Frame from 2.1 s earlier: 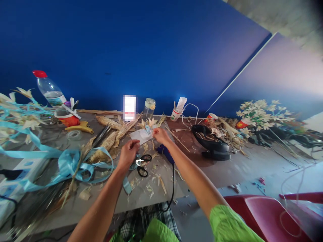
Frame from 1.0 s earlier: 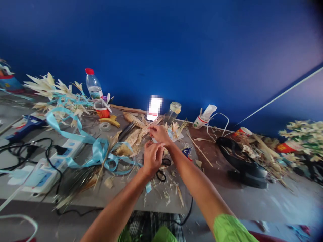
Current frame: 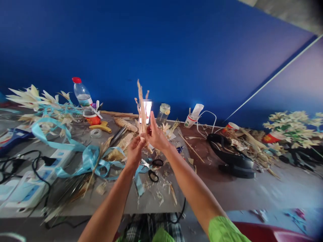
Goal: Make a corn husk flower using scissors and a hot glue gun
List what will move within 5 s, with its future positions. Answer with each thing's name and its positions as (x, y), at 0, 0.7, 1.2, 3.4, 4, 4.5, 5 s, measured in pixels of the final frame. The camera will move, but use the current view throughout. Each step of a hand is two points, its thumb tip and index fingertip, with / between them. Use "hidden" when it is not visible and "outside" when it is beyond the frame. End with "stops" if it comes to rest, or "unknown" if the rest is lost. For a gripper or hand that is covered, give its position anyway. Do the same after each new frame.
bunch of dried corn husks: (142, 121) (143, 127) (142, 130) (124, 126) (122, 123) stops
single long pale corn husk: hidden hidden (156, 115) (176, 125) (147, 126) (151, 134) (147, 141)
left hand: (144, 139)/(144, 136) (147, 140)/(147, 137) (147, 141)/(147, 140) (130, 133)/(130, 130) (150, 147)/(149, 144) (153, 152)/(154, 147) (153, 153)/(152, 150)
right hand: (143, 134)/(146, 117) (147, 133)/(147, 135) (152, 130)/(151, 134) (173, 123)/(170, 130) (149, 135)/(154, 142) (154, 134)/(155, 141) (158, 136)/(155, 141)

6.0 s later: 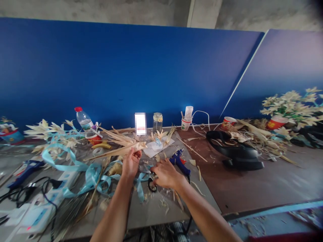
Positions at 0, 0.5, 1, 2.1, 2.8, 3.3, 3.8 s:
single long pale corn husk: (124, 150) (123, 149) (122, 150) (121, 150) (121, 149) (127, 148) (130, 148)
black-handled scissors: (151, 179) (155, 169) (156, 168) (150, 168) stops
short light blue ribbon piece: (140, 187) (140, 187) (140, 187) (144, 162) (142, 161) stops
right hand: (153, 183)/(154, 174) (160, 171)/(159, 167) (162, 171)/(161, 168) (152, 165)/(151, 164) (149, 154)/(146, 149) (150, 144)/(147, 144) (146, 149)/(145, 152)

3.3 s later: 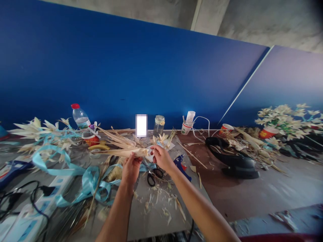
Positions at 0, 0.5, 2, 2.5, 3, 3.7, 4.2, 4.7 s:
right hand: (154, 149)/(149, 149) (149, 154)/(148, 158) (152, 145)/(148, 149) (144, 150)/(148, 159) (144, 152)/(148, 160) (146, 148)/(147, 156) (145, 140)/(144, 135) (135, 139)/(140, 131)

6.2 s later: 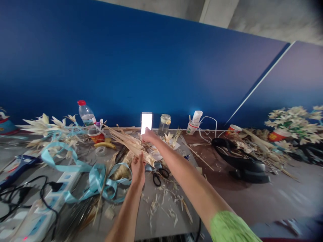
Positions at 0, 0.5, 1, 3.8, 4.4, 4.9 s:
black-handled scissors: (157, 173) (157, 173) (157, 175) hidden (157, 166) (158, 166)
right hand: (144, 139)/(144, 131) (150, 152)/(147, 152) (158, 170)/(159, 166) unknown

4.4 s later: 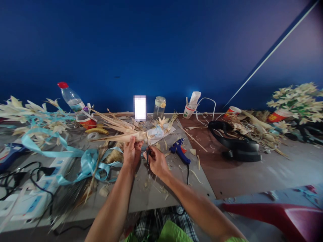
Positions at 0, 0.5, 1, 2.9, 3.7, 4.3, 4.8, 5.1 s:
single long pale corn husk: (127, 137) (127, 138) (127, 138) (128, 136) (133, 128) (142, 129) (139, 127) (131, 125)
black-handled scissors: (149, 149) (149, 150) (150, 152) (152, 166) stops
left hand: (134, 136)/(136, 141) (133, 136)/(134, 141) (134, 136)/(135, 140) (134, 136)/(135, 137) (140, 138)/(142, 139) (144, 143)/(144, 140) (139, 138)/(140, 139) (135, 137)/(134, 137)
right hand: (145, 154)/(145, 152) (146, 154)/(145, 153) (146, 154)/(145, 155) (147, 138)/(148, 138) (143, 142)/(147, 147) (148, 142)/(151, 144) (149, 137)/(148, 145) (149, 156)/(149, 151)

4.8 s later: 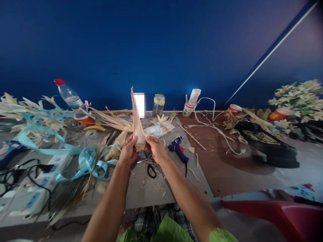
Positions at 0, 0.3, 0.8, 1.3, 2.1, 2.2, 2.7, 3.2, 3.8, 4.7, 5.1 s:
single long pale corn husk: (137, 125) (129, 123) (136, 127) (136, 127) (133, 125) (136, 125) (141, 128) (142, 129) (141, 129) (154, 130) (153, 132)
black-handled scissors: (150, 165) (150, 165) (150, 162) (149, 160) (165, 146) (166, 142) (156, 141) (152, 143) (157, 142) (159, 136) (163, 132)
left hand: (137, 136)/(138, 137) (133, 135)/(132, 135) (137, 136)/(137, 136) (136, 137)/(137, 136) (134, 136)/(134, 135) (136, 137)/(136, 137) (139, 137)/(137, 137) (139, 137)/(138, 138) (137, 137)/(136, 138) (149, 141)/(149, 141) (147, 145)/(147, 141)
right hand: (147, 136)/(146, 143) (147, 154)/(147, 150) (152, 169)/(152, 156) (152, 168)/(150, 154) (161, 152)/(160, 143) (161, 146)/(159, 141) (149, 144)/(148, 138) (148, 150)/(146, 144) (150, 144)/(150, 146) (151, 137)/(155, 132) (155, 137)/(159, 132)

